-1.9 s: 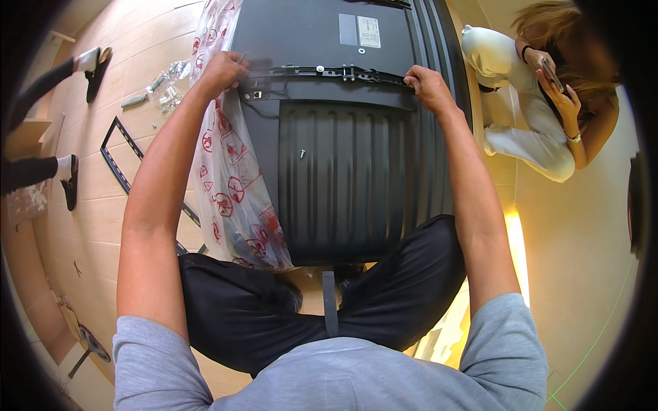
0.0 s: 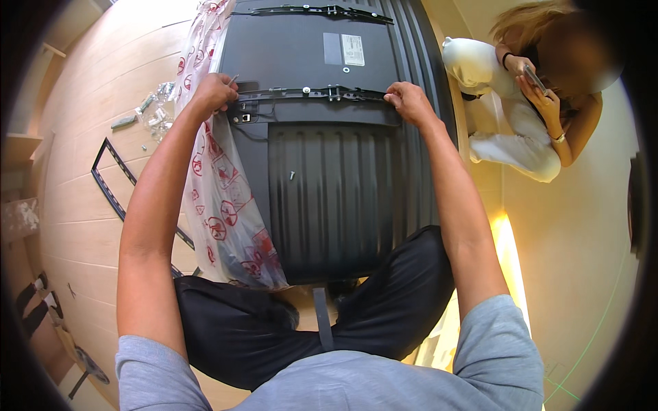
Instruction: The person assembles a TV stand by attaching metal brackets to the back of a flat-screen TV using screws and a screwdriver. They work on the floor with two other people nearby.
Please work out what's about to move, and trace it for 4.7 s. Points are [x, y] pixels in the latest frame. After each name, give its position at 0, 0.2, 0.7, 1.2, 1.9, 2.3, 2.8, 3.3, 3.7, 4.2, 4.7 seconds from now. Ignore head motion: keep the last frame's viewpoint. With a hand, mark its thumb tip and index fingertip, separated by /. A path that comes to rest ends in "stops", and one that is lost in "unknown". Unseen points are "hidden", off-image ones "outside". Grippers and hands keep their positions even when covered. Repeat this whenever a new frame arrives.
screwdriver: [232, 80] [232, 78] [224, 77] hidden hidden [302, 78] [294, 77] [300, 79] [276, 57] [214, 71] [216, 74]
left hand: [237, 97]/[235, 92] [235, 97]/[234, 91] [232, 93]/[229, 87] [225, 88]/[223, 84] [302, 90]/[303, 82] [301, 88]/[302, 80] [291, 87]/[295, 76] [299, 89]/[300, 78] [279, 68]/[272, 62] [222, 84]/[214, 84] [220, 90]/[215, 87]
right hand: [389, 96]/[390, 92] [399, 88]/[401, 86] [405, 85]/[401, 87] [404, 82]/[400, 83] [405, 81]/[401, 82] [408, 80]/[404, 81] [404, 79]/[400, 80] stops

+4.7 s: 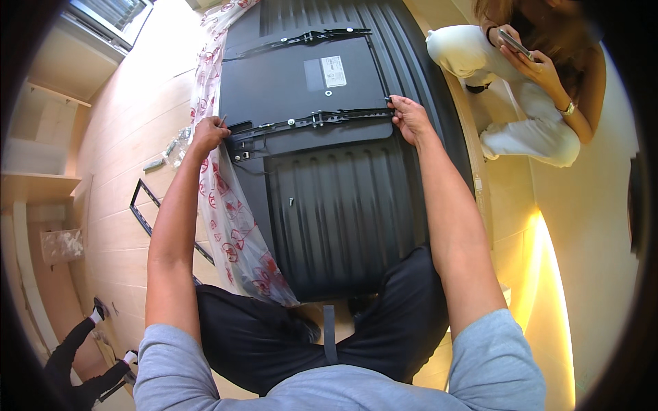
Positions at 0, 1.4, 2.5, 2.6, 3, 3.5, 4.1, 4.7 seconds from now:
small black plastic spacer: [389, 99] [405, 92] hidden hidden hidden hidden hidden hidden
left hand: [228, 133]/[224, 132] [223, 128]/[221, 130] [239, 127]/[235, 123] [238, 128]/[234, 124] [240, 128]/[236, 124] [234, 130]/[231, 127] [232, 131]/[229, 128] [228, 131]/[224, 131]
right hand: [392, 95]/[390, 97] [410, 90]/[407, 90] [391, 103]/[393, 112] [393, 103]/[395, 112] [393, 104]/[394, 113] [389, 105]/[392, 114] stops

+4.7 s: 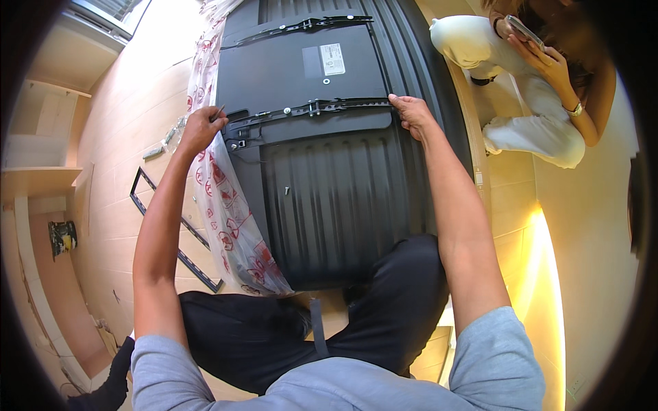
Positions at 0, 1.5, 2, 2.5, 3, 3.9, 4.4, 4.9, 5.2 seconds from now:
screwdriver: [217, 114] [155, 249] [156, 247] [157, 248] [157, 249] [329, 143] [338, 153] [335, 149] [344, 151]
small black plastic spacer: hidden hidden hidden hidden hidden [364, 149] [350, 157] [358, 158] [367, 159]
silver screw with washer: hidden hidden hidden hidden hidden [372, 163] [375, 168] [378, 173] [380, 176]
left hand: [224, 120]/[221, 119] [166, 253]/[164, 252] [166, 250]/[164, 249] [166, 253]/[165, 252] [166, 253]/[166, 252] [349, 149]/[348, 148] [348, 159]/[344, 153] [353, 157]/[352, 156] [360, 159]/[360, 158]
right hand: [388, 94]/[390, 102] [391, 101]/[393, 108] [394, 101]/[394, 107] [397, 101]/[397, 107] [397, 100]/[399, 106] [375, 140]/[363, 140] [358, 153]/[346, 149] [367, 155]/[362, 150] [379, 154]/[369, 151]

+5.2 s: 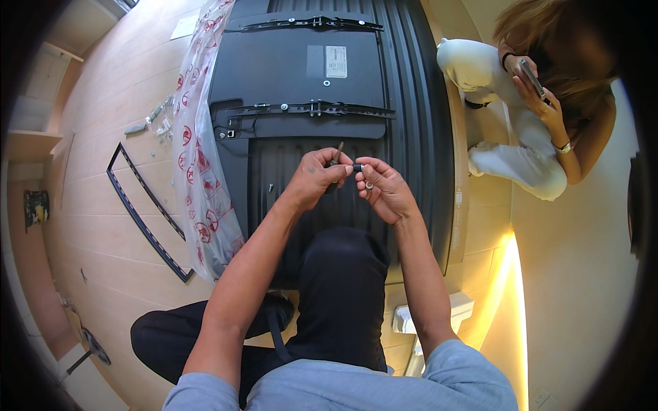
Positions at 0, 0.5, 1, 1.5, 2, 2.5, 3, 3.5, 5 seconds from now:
screwdriver: [336, 156] [312, 160] [290, 171] [278, 157] [259, 236] [269, 246] [248, 202] [330, 147] [349, 88]
small black plastic spacer: [357, 167] [379, 106] hidden hidden hidden hidden hidden hidden hidden
silver screw with washer: [369, 186] [391, 119] hidden hidden hidden hidden [368, 106] [368, 106] hidden
left hand: [351, 166]/[350, 165] [323, 171]/[321, 173] [299, 181]/[297, 184] [286, 170]/[283, 172] [274, 249]/[272, 240] [275, 260]/[273, 247] [249, 229]/[262, 200] [331, 146]/[336, 142] [365, 90]/[354, 75]
right hand: [370, 164]/[360, 160] [379, 101]/[378, 102] [371, 103]/[372, 105] [371, 107]/[374, 101] [367, 106]/[376, 106] [367, 101]/[378, 111] [383, 106]/[381, 94] [359, 151]/[359, 143] [361, 105]/[365, 101]

